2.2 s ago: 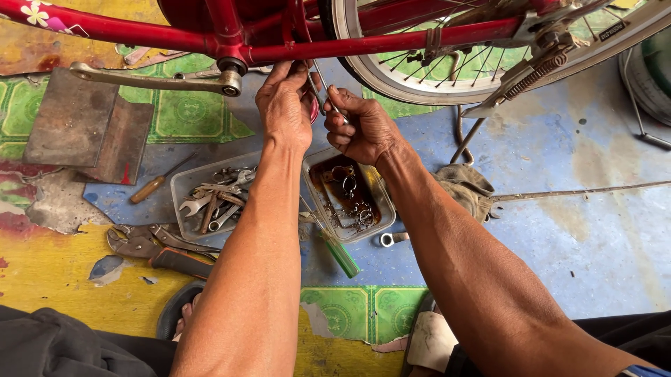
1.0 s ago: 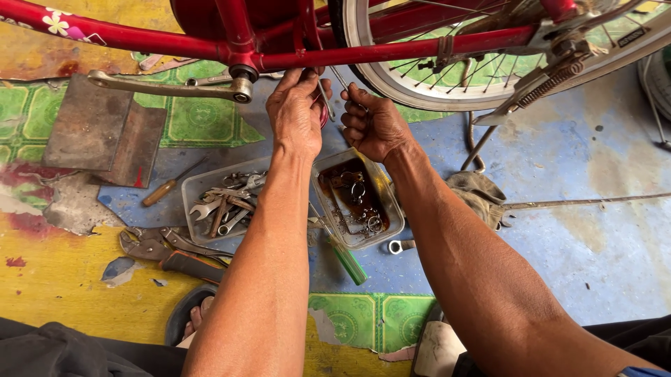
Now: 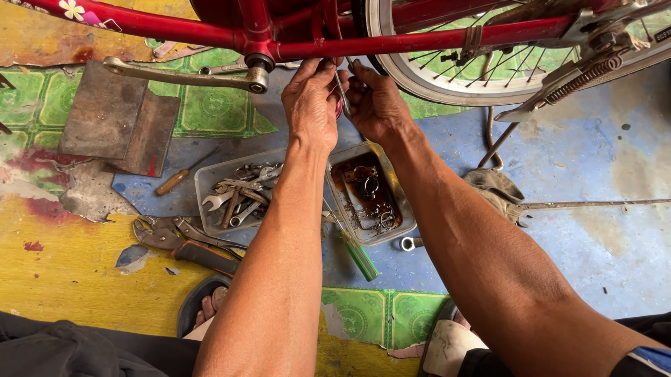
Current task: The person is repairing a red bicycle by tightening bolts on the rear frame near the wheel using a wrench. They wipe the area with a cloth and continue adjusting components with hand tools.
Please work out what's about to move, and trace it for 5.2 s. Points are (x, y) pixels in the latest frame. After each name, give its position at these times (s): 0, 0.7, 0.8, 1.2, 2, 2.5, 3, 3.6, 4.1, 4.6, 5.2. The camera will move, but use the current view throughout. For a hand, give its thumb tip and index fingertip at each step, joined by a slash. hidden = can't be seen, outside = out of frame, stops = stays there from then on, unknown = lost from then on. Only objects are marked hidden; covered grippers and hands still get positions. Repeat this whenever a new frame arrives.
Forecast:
small silver combination wrench: (353, 70) (355, 85) (355, 85) (354, 88) (353, 89) (355, 85) (362, 82) (352, 79) (351, 84) (350, 89) (346, 89)
right hand: (355, 67)/(351, 68) (362, 73)/(354, 93) (361, 74)/(353, 94) (359, 76)/(349, 96) (356, 71)/(342, 84) (359, 81)/(348, 86) (364, 68)/(358, 80) (350, 57)/(345, 59) (347, 62)/(340, 69) (352, 59)/(350, 74) (346, 76)/(344, 81)

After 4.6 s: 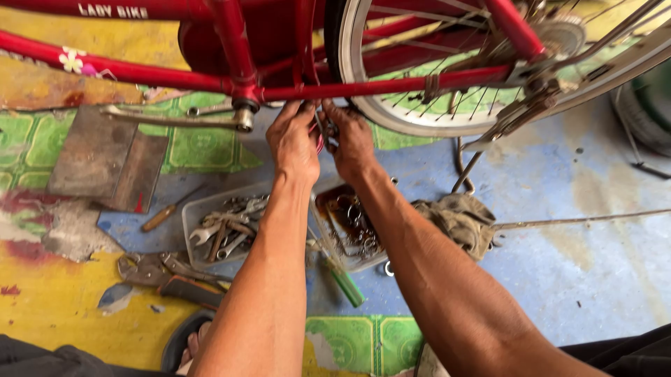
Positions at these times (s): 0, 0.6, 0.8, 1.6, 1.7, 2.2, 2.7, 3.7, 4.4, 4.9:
small silver combination wrench: (329, 128) (325, 127) (325, 138) (323, 134) (325, 134) (385, 27) outside hidden hidden outside
short thin steel wrench: (318, 124) hidden hidden (272, 90) (263, 62) hidden hidden outside hidden hidden
left hand: (310, 108)/(308, 92) (305, 108)/(303, 95) (303, 123)/(295, 105) (262, 94)/(278, 99) (256, 70)/(274, 76) outside outside outside outside outside
right hand: (330, 101)/(328, 114) (325, 116)/(324, 121) (323, 124)/(328, 126) (329, 138)/(332, 141) (329, 140)/(331, 142) (392, 33)/(394, 37) outside outside outside outside

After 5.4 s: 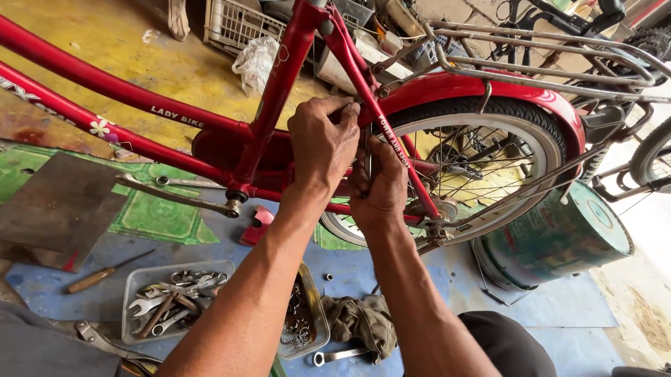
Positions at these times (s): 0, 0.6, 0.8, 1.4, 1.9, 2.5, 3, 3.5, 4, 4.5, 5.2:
left hand: (356, 102)/(357, 103) (345, 111)/(345, 116) (341, 109)/(343, 119) (354, 106)/(347, 111) (347, 97)/(349, 92) (346, 96)/(353, 88) (342, 97)/(345, 100) (354, 105)/(354, 109) (350, 103)/(352, 107) (348, 101)/(353, 88) (349, 100)/(348, 98)
right hand: (382, 143)/(369, 143) (373, 143)/(364, 140) (367, 139)/(359, 140) (368, 136)/(363, 149) (371, 139)/(362, 138) (368, 137)/(357, 135) (370, 138)/(361, 138) (371, 146)/(360, 146) (370, 140)/(361, 139) stops

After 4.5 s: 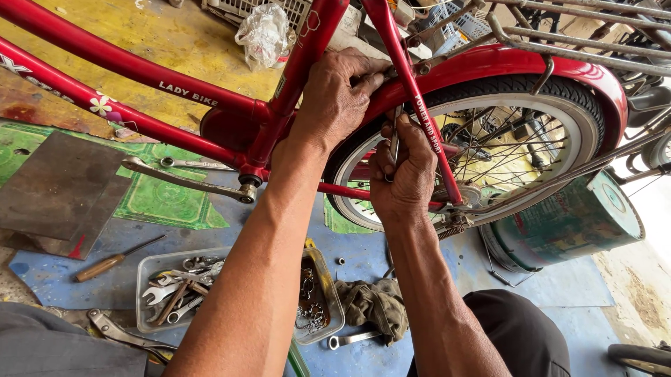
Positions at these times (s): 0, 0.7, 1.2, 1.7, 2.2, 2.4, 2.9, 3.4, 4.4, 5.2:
left hand: (382, 76)/(388, 61) (384, 75)/(382, 73) (399, 84)/(395, 102) (384, 74)/(389, 72) (383, 73)/(390, 62) (372, 75)/(376, 70) (385, 79)/(385, 78) (393, 86)/(391, 85) (391, 82)/(390, 73) (380, 79)/(384, 66)

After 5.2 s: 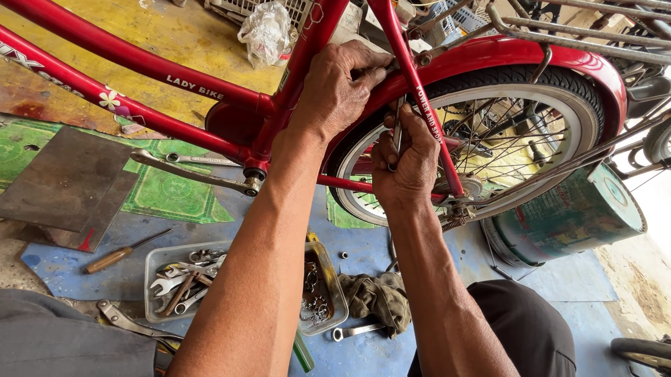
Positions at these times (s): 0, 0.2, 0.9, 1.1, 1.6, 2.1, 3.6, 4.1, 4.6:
left hand: (383, 70)/(387, 57) (383, 68)/(387, 56) (392, 76)/(393, 77) (397, 80)/(394, 90) (381, 71)/(385, 60) (383, 69)/(386, 57) (376, 67)/(382, 59) (381, 72)/(384, 65) (411, 79)/(401, 81)

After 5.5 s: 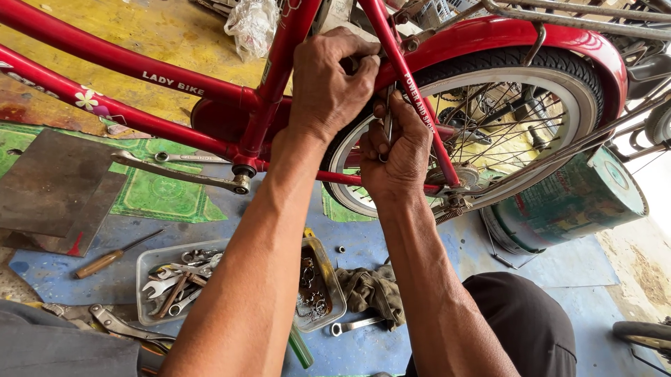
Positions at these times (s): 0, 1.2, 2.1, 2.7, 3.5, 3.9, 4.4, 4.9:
short thin steel wrench: (367, 58) (370, 59) (369, 55) (374, 57) (374, 58) (381, 61) stops
left hand: (371, 55)/(375, 48) (373, 56)/(379, 46) (369, 55)/(379, 40) (371, 57)/(377, 45) (367, 59)/(373, 51) (378, 68)/(380, 64) (387, 61)/(393, 75) (387, 61)/(384, 63)
right hand: (399, 95)/(391, 94) (403, 99)/(396, 106) (404, 97)/(396, 94) (406, 97)/(399, 100) (404, 98)/(400, 113) stops

